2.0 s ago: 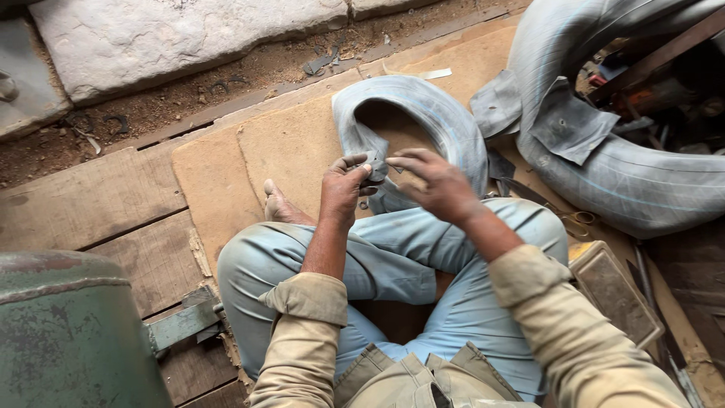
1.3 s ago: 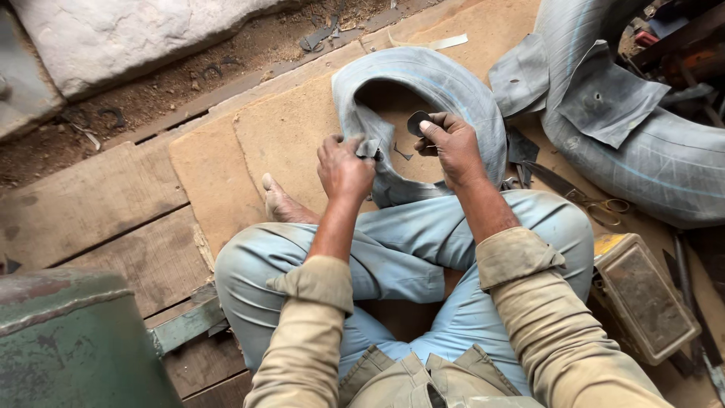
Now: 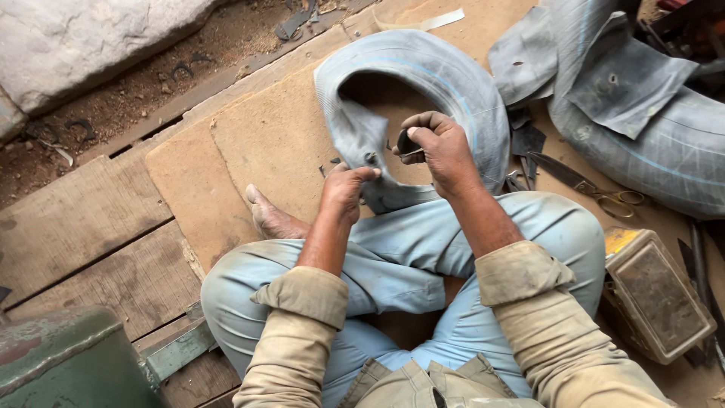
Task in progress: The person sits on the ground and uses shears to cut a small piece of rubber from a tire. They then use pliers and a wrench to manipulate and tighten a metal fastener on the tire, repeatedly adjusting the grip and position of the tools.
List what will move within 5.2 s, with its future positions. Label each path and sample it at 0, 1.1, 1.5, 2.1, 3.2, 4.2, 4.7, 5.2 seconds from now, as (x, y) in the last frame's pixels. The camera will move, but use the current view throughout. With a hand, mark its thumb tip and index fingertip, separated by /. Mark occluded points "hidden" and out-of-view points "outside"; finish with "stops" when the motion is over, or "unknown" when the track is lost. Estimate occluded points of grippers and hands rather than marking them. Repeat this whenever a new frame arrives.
small round rubber patch: (408, 143) (391, 159) (387, 158) (382, 159) (374, 156) (370, 167) stops
left hand: (377, 171)/(369, 163) (387, 165)/(385, 153) (386, 165)/(383, 152) (382, 172)/(383, 157) (366, 152)/(366, 154) (362, 157)/(362, 165) (361, 159)/(361, 166) (361, 163)/(355, 166)
right hand: (413, 130)/(407, 127) (396, 150)/(399, 155) (394, 150)/(395, 155) (387, 157)/(397, 160) (379, 146)/(381, 139) (377, 155)/(377, 153) (374, 160)/(375, 161) (374, 160)/(375, 160)

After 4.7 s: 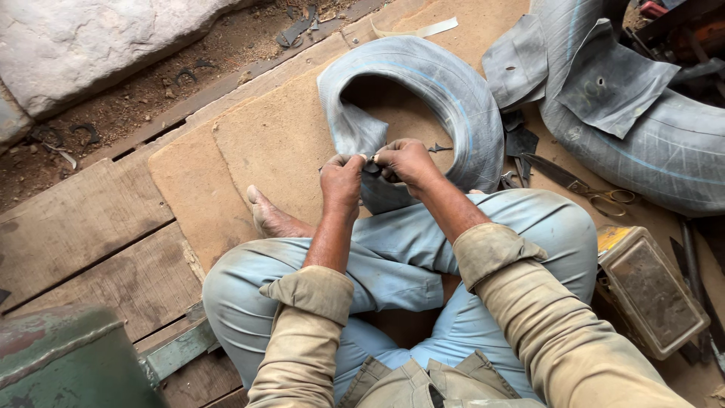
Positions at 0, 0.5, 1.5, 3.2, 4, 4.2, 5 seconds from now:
small grey inner tube: (467, 111) (467, 112) (484, 123) (534, 304) (455, 138) (456, 136) (466, 168)
small round rubber patch: (370, 167) (372, 166) (366, 168) (397, 147) (397, 147) (372, 153) (370, 178)
left hand: (363, 155)/(363, 163) (363, 160)/(358, 163) (357, 159)/(349, 163) (559, 264)/(552, 257) (435, 173)/(435, 164) (436, 177)/(432, 170) (402, 160)/(385, 149)
right hand: (376, 157)/(377, 157) (376, 156)/(378, 157) (372, 156)/(379, 159) (571, 277)/(565, 254) (490, 128)/(507, 129) (494, 125)/(496, 114) (500, 145)/(505, 137)

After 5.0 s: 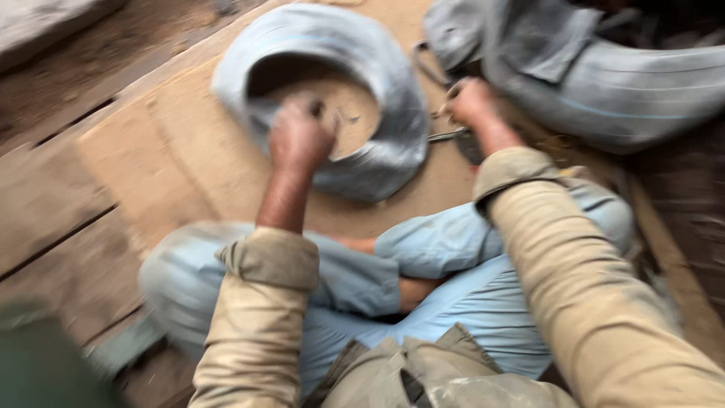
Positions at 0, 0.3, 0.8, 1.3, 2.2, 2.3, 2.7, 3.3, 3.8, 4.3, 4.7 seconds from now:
small grey inner tube: (397, 93) (398, 87) (381, 100) (359, 95) (360, 92) (359, 92) (359, 90) (355, 91) (356, 89) (376, 93) (386, 92)
small round rubber patch: (307, 139) (308, 150) (323, 145) hidden hidden hidden hidden hidden hidden (336, 145) (337, 148)
small metal washer: hidden (361, 121) (322, 132) (324, 130) (326, 133) (326, 133) (327, 133) (326, 135) (329, 133) (337, 136) (339, 139)
left hand: (338, 112)/(319, 102) (274, 120)/(261, 123) (315, 144)/(311, 122) (322, 141)/(319, 121) (324, 145)/(322, 124) (324, 144)/(322, 124) (326, 144)/(324, 123) (326, 145)/(324, 125) (326, 145)/(324, 123) (329, 140)/(326, 125) (333, 142)/(330, 126)
right hand: (443, 110)/(447, 101) (367, 116)/(364, 114) (318, 125)/(319, 121) (325, 136)/(323, 126) (331, 138)/(327, 128) (328, 138)/(328, 128) (329, 142)/(328, 123) (327, 141)/(329, 129) (330, 140)/(332, 128) (341, 133)/(336, 127) (343, 137)/(344, 135)

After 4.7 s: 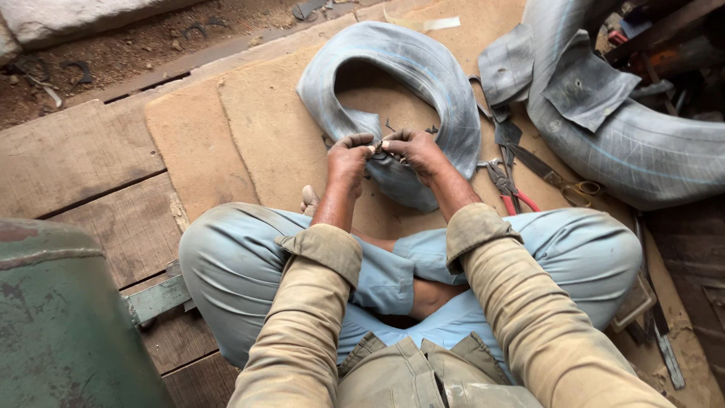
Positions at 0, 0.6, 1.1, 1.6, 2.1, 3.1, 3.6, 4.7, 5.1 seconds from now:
small grey inner tube: (453, 105) (459, 112) (466, 115) (459, 120) (457, 117) (438, 76) (435, 73) (435, 76) (451, 82)
left hand: (373, 149)/(371, 135) (369, 147)/(377, 137) (376, 144)/(378, 133) (361, 136)/(362, 126) (361, 139)/(363, 128) (380, 141)/(378, 119) (378, 141)/(379, 121) (382, 141)/(380, 123) (386, 141)/(386, 122)
right hand: (384, 146)/(384, 144) (392, 140)/(391, 139) (528, 131)/(527, 129) (511, 140)/(511, 141) (489, 144)/(494, 139) (383, 139)/(377, 124) (381, 138)/(381, 132) (382, 140)/(391, 133) (386, 139)/(397, 128)

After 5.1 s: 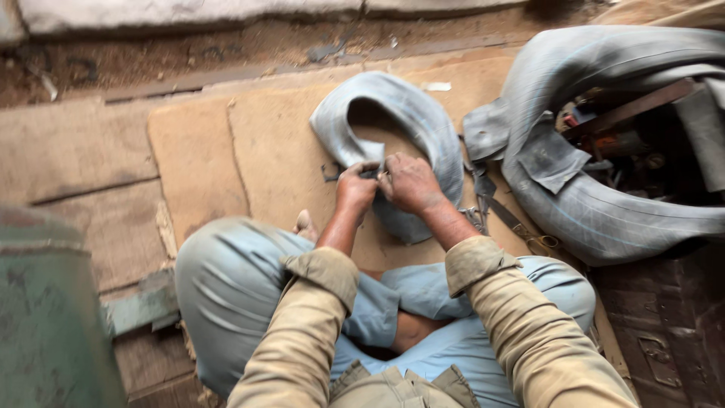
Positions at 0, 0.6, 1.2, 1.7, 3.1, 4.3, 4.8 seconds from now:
small grey inner tube: (435, 138) (443, 147) (441, 150) (444, 149) (431, 178) stops
red-handled pliers: (476, 221) (476, 221) (476, 221) (476, 221) (474, 242) (350, 190) (364, 194)
steel open-end wrenches: (468, 211) (468, 211) (468, 211) (468, 211) (468, 211) (447, 220) (488, 199)
small metal nut: (380, 173) (385, 174) hidden hidden (359, 183) stops
left hand: (378, 180)/(378, 164) (380, 186)/(383, 167) (380, 187)/(383, 167) (377, 184)/(383, 165) (327, 173)/(320, 166) (345, 194)/(344, 192) (343, 228)/(343, 205)
right hand: (380, 177)/(391, 169) (388, 180)/(387, 175) (382, 176)/(394, 174) (384, 176)/(396, 176) (450, 215)/(463, 211) (454, 228)/(454, 219) (477, 210)/(479, 212)

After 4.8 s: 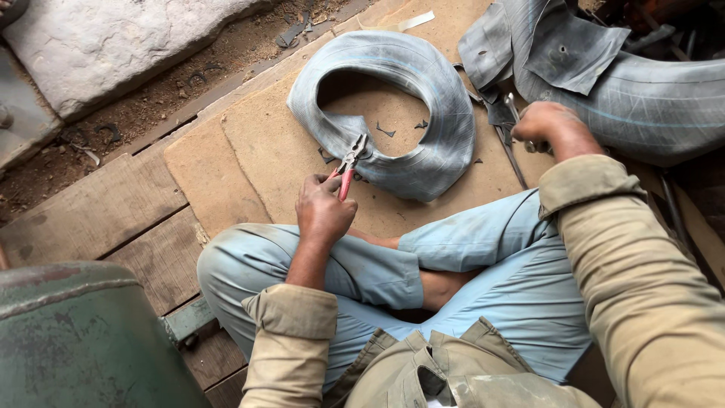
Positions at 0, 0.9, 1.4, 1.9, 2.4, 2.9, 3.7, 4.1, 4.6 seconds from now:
red-handled pliers: (348, 165) (363, 174) (348, 177) (337, 172) (338, 165) (341, 161) (337, 159) stops
steel open-end wrenches: (519, 119) (505, 120) (465, 138) (414, 157) (384, 148) (383, 136) (368, 181) (382, 147) (377, 147)
small metal nut: (364, 149) (364, 149) (364, 149) (364, 149) (364, 149) (363, 147) (352, 158) (358, 149) (357, 147)
left hand: (346, 201)/(343, 178) (345, 208)/(347, 181) (338, 188)/(315, 182) (332, 185)/(311, 182) (326, 197)/(313, 182) (324, 194)/(314, 179) stops
right hand: (513, 135)/(520, 136) (504, 134)/(504, 130) (453, 140)/(451, 143) (415, 153)/(407, 161) (402, 135)/(392, 139) (399, 122)/(390, 127) (376, 187)/(375, 195) (394, 142)/(396, 153) (385, 143)/(391, 153)

